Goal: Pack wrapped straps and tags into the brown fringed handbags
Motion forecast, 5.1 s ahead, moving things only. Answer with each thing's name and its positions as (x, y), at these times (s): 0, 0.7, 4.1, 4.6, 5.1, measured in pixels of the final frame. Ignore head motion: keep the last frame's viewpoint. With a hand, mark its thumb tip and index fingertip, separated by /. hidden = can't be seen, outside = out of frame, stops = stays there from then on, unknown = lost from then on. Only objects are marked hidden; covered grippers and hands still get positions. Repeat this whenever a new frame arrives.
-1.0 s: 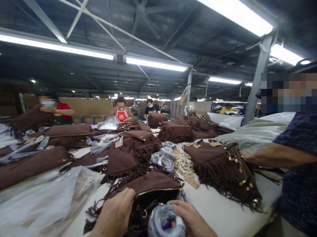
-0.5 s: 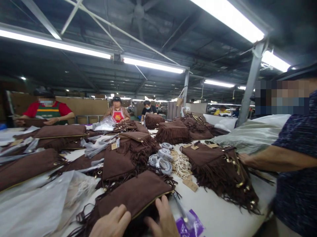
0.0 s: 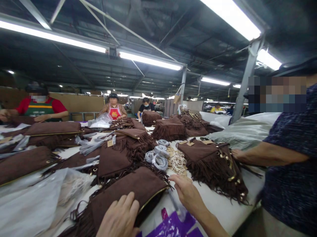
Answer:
brown fringed handbag: (114, 164) (114, 164) (118, 163) (150, 191) (152, 191)
left hand: (128, 228)/(137, 207) (158, 218)/(156, 210) (114, 158)/(114, 158) (147, 225)/(148, 227) (105, 196)/(117, 189)
right hand: (176, 188)/(166, 184) (167, 201)/(169, 206) unknown

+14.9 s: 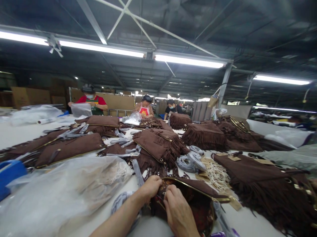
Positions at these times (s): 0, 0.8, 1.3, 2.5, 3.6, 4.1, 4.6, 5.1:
brown fringed handbag: (186, 203) (197, 209) (198, 209) (205, 210) (203, 204) (203, 206) stops
coiled strap in grey wrapping: (124, 206) (128, 209) (115, 224) (138, 228) (151, 218) (153, 221) (149, 226) (145, 225)
left hand: (161, 185)/(162, 186) (131, 229)/(132, 220) (126, 217)/(128, 211) (159, 204)/(153, 219) (156, 207)/(163, 202) (163, 206)/(162, 212) (164, 208)/(166, 207) (154, 200)/(155, 206)
right hand: (168, 199)/(164, 202) (167, 201)/(169, 209) (168, 203)/(170, 211) (166, 208)/(167, 220) (173, 197)/(174, 206) (173, 198)/(174, 206) (174, 197)/(176, 206) (171, 202)/(171, 209)

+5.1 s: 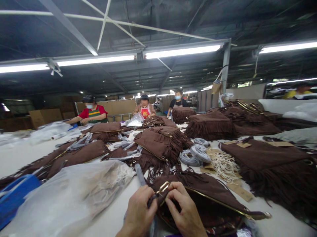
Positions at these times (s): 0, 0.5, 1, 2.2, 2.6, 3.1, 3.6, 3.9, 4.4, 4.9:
brown fringed handbag: (198, 201) (200, 200) (200, 199) (196, 197) (195, 197) (195, 195) (194, 196) (194, 196) (194, 197) (194, 199)
coiled strap in grey wrapping: (144, 223) (152, 219) (152, 216) (139, 215) stops
left hand: (152, 197)/(153, 203) (164, 192)/(164, 201) (164, 187)/(163, 196) (181, 211)/(182, 226) (179, 205)/(179, 218) (178, 209)/(178, 221) (171, 202)/(170, 213) (170, 202)/(171, 215) (168, 203)/(167, 215) (164, 210)/(164, 216)
right hand: (168, 198)/(168, 205) (167, 196)/(165, 201) (188, 181)/(181, 185) (180, 188)/(182, 186) (188, 183)/(183, 182) (175, 194)/(172, 197) (173, 196)/(173, 202) (171, 198)/(172, 205) (172, 204)/(173, 216) (168, 204)/(167, 200)

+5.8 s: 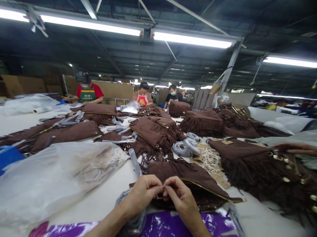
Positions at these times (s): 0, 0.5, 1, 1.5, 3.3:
left hand: (162, 190)/(164, 198) (162, 187)/(161, 194) (161, 188)/(157, 195) (160, 191)/(157, 197) (165, 179)/(172, 181)
right hand: (165, 185)/(165, 189) (158, 191)/(162, 191) (165, 185)/(163, 188) (163, 186)/(162, 191) unknown

